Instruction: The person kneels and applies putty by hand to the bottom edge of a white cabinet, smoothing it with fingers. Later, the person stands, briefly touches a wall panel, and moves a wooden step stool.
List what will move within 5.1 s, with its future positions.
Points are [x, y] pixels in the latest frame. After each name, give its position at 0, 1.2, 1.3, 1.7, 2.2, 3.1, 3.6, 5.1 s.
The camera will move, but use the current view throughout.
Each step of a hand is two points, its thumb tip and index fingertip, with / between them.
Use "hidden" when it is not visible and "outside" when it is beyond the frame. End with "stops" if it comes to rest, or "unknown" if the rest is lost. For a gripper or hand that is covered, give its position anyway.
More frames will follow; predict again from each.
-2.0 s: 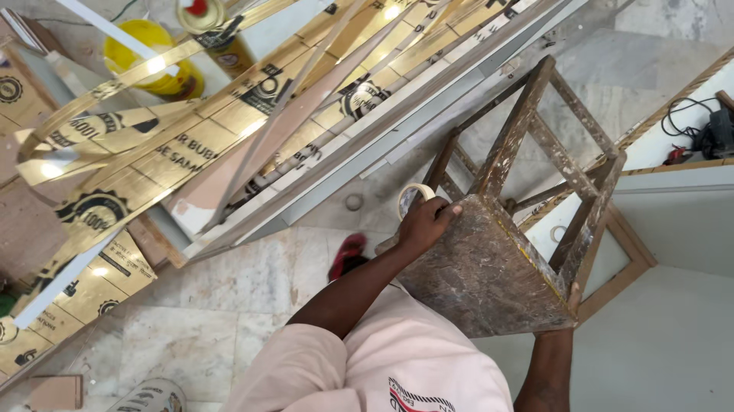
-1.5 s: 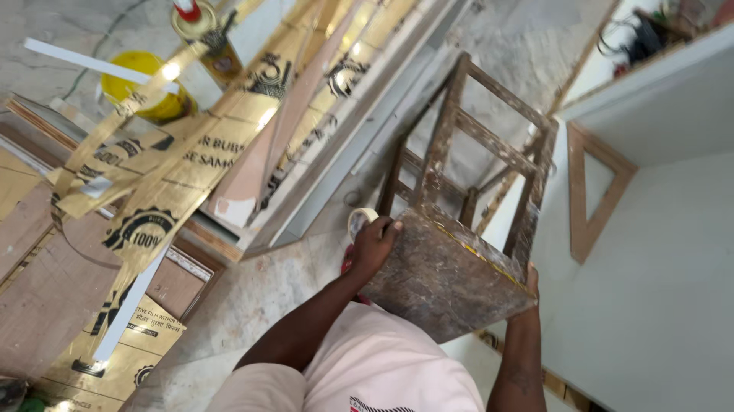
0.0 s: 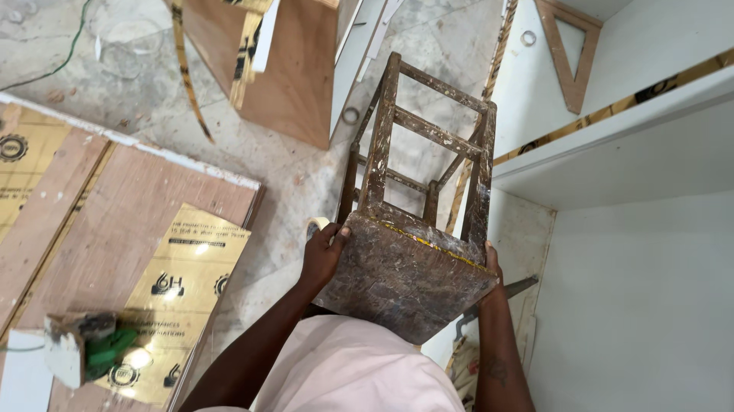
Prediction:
paint-spattered wooden stool: [416, 223] [359, 305] [360, 309] [347, 332] [309, 356] [281, 371] [195, 350] outside
roll of masking tape: [318, 228] [249, 317] [245, 325] [237, 358] outside outside outside outside
left hand: [347, 228]/[346, 232] [279, 326]/[282, 320] [274, 336]/[277, 332] [266, 375]/[268, 360] outside outside outside outside
right hand: [489, 241]/[468, 241] [444, 324]/[424, 320] [441, 329]/[424, 326] [427, 304]/[412, 313] [386, 316]/[382, 320] [365, 326]/[362, 324] [289, 277]/[289, 278] outside

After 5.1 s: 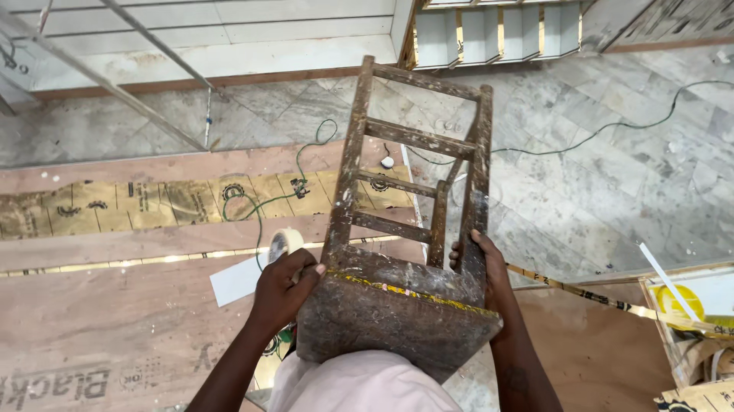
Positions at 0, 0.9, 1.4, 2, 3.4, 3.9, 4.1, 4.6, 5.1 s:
paint-spattered wooden stool: [404, 235] [354, 95] [354, 89] [345, 89] [348, 32] [348, 25] [343, 25] [350, 20] [348, 15]
roll of masking tape: [284, 245] [253, 100] [267, 56] [264, 49] hidden [280, 50] [271, 47] [283, 52] [273, 38]
left hand: [321, 269]/[315, 271] [299, 116]/[285, 116] [306, 60]/[294, 69] [299, 44]/[290, 58] [311, 56]/[300, 65] [309, 46]/[300, 52] [300, 43]/[291, 49] [312, 45]/[302, 52] [313, 44]/[289, 27]
right hand: [475, 230]/[467, 236] [409, 76]/[405, 89] [395, 69]/[392, 80] [378, 67]/[374, 77] [392, 46]/[402, 55] [394, 30]/[400, 43] [390, 30]/[394, 45] [396, 28]/[402, 39] [388, 22]/[398, 35]

